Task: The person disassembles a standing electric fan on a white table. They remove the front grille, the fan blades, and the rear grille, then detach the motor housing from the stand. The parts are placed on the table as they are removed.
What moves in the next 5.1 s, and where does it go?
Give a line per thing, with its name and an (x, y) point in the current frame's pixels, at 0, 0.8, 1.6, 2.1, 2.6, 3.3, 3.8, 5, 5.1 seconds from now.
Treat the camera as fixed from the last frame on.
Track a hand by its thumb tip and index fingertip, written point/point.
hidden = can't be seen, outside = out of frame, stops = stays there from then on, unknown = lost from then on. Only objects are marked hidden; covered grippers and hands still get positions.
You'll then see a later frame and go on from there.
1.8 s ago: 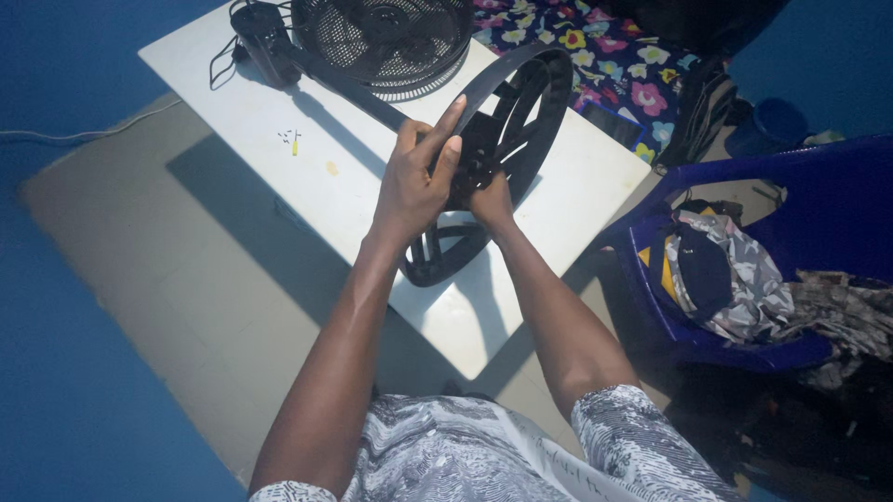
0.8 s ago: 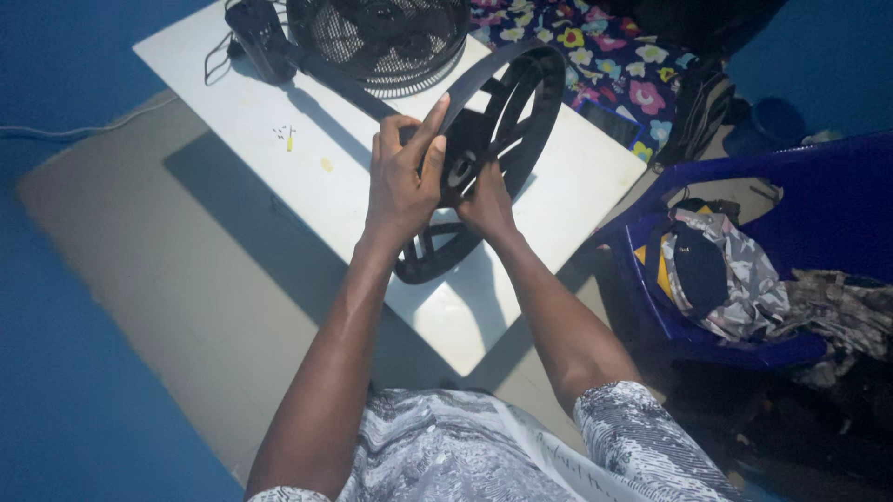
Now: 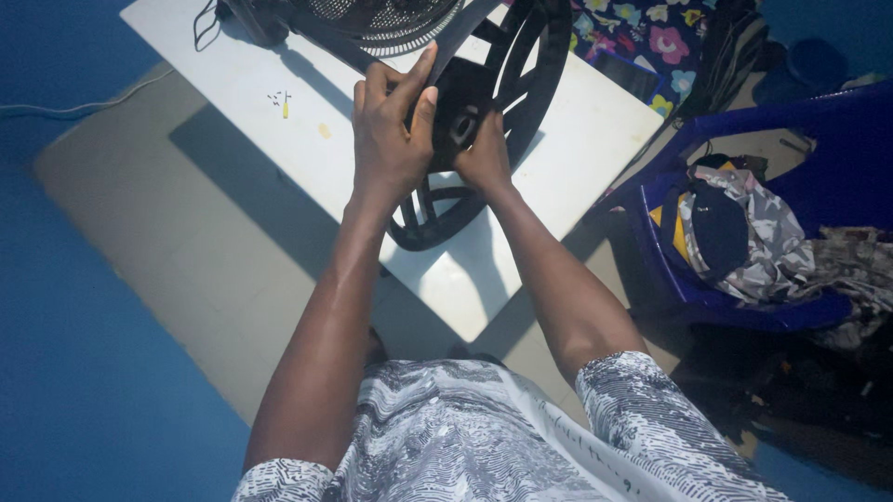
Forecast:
left hand: (431, 92)/(435, 49) (437, 91)/(438, 51) (440, 92)/(441, 50) (432, 126)/(428, 55) (423, 124)/(428, 55) stops
right hand: (440, 137)/(476, 103) (455, 148)/(481, 117) (462, 143)/(490, 109) (459, 140)/(485, 104) (447, 145)/(474, 111) (447, 127)/(472, 102) (446, 123)/(471, 95) (437, 128)/(474, 90) (443, 121)/(478, 93)

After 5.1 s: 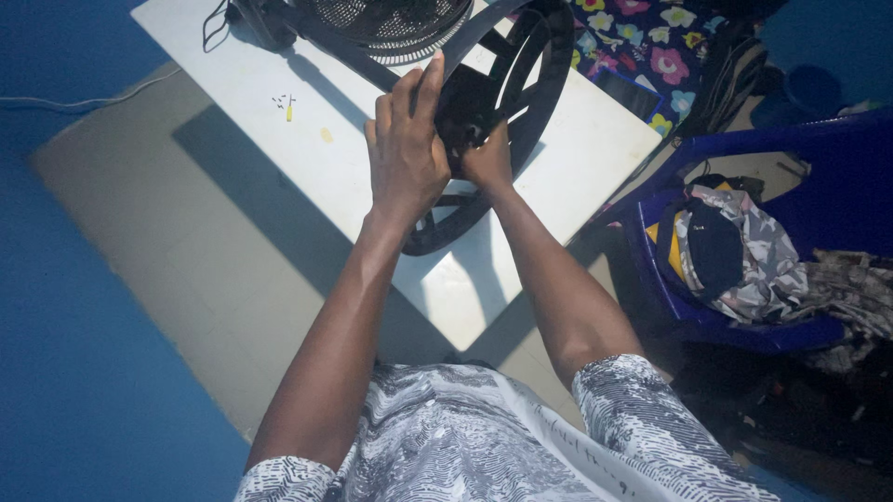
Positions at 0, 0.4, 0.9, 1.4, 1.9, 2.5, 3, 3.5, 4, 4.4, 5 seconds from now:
right hand: (450, 130)/(486, 105) (447, 151)/(467, 120) (455, 130)/(481, 111) (451, 139)/(509, 108) (452, 156)/(467, 124) (451, 121)/(470, 111) (451, 155)/(485, 117) (450, 141)/(473, 114) (448, 149)/(497, 115) (456, 135)/(478, 109) (472, 125)/(486, 120)

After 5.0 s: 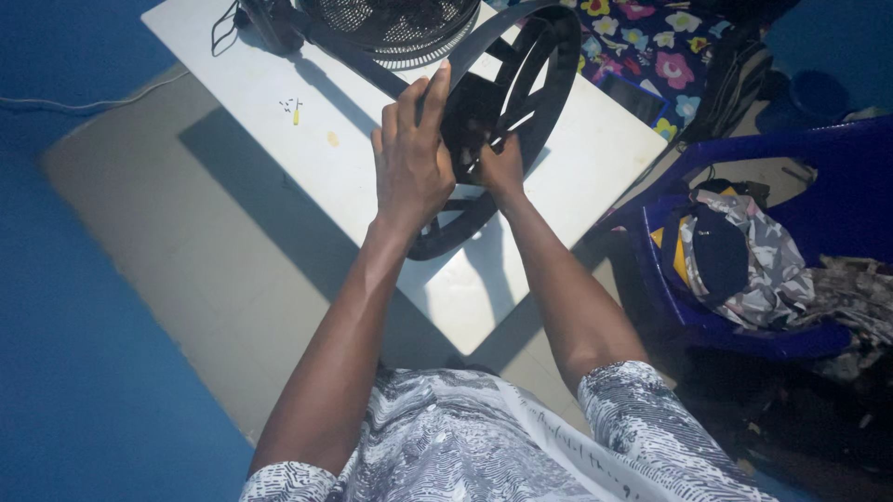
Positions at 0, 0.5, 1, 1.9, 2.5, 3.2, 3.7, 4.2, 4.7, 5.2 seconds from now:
round black ribbed locking nut: (483, 149) (475, 146) (479, 147) (480, 140) (494, 126) (429, 144) (287, 180) (234, 80) outside outside
left hand: (429, 140)/(444, 68) (427, 138)/(440, 67) (429, 138)/(443, 66) (426, 141)/(436, 65) (438, 146)/(424, 76) (394, 132)/(392, 88) (316, 158)/(331, 120) (275, 77)/(297, 61) (268, 1)/outside outside
right hand: (473, 130)/(487, 125) (463, 159)/(479, 126) (474, 141)/(501, 123) (462, 156)/(489, 103) (470, 142)/(509, 92) (531, 111)/(462, 117) (413, 131)/(369, 138) (291, 121)/(313, 79) (324, 37)/(345, 22) outside

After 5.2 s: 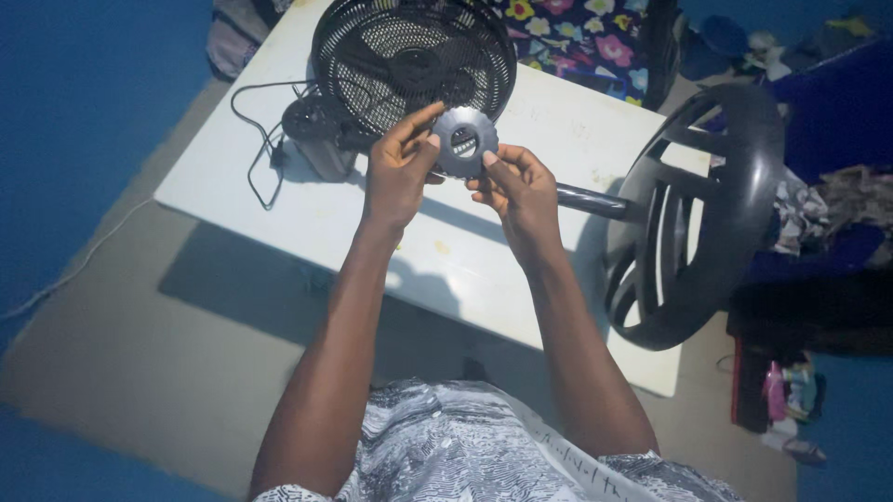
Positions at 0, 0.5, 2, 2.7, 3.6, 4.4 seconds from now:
round black ribbed locking nut: (463, 141) (407, 93) (456, 104) (451, 112) stops
left hand: (437, 139)/(440, 106) (409, 129)/(410, 101) (401, 122)/(401, 87) (400, 116)/(398, 84) (409, 130)/(408, 104) (483, 165)/(488, 138)
right hand: (491, 157)/(488, 149) (470, 136)/(472, 133) (468, 118)/(469, 122) (473, 123)/(465, 121) (490, 121)/(488, 113) (569, 176)/(567, 167)

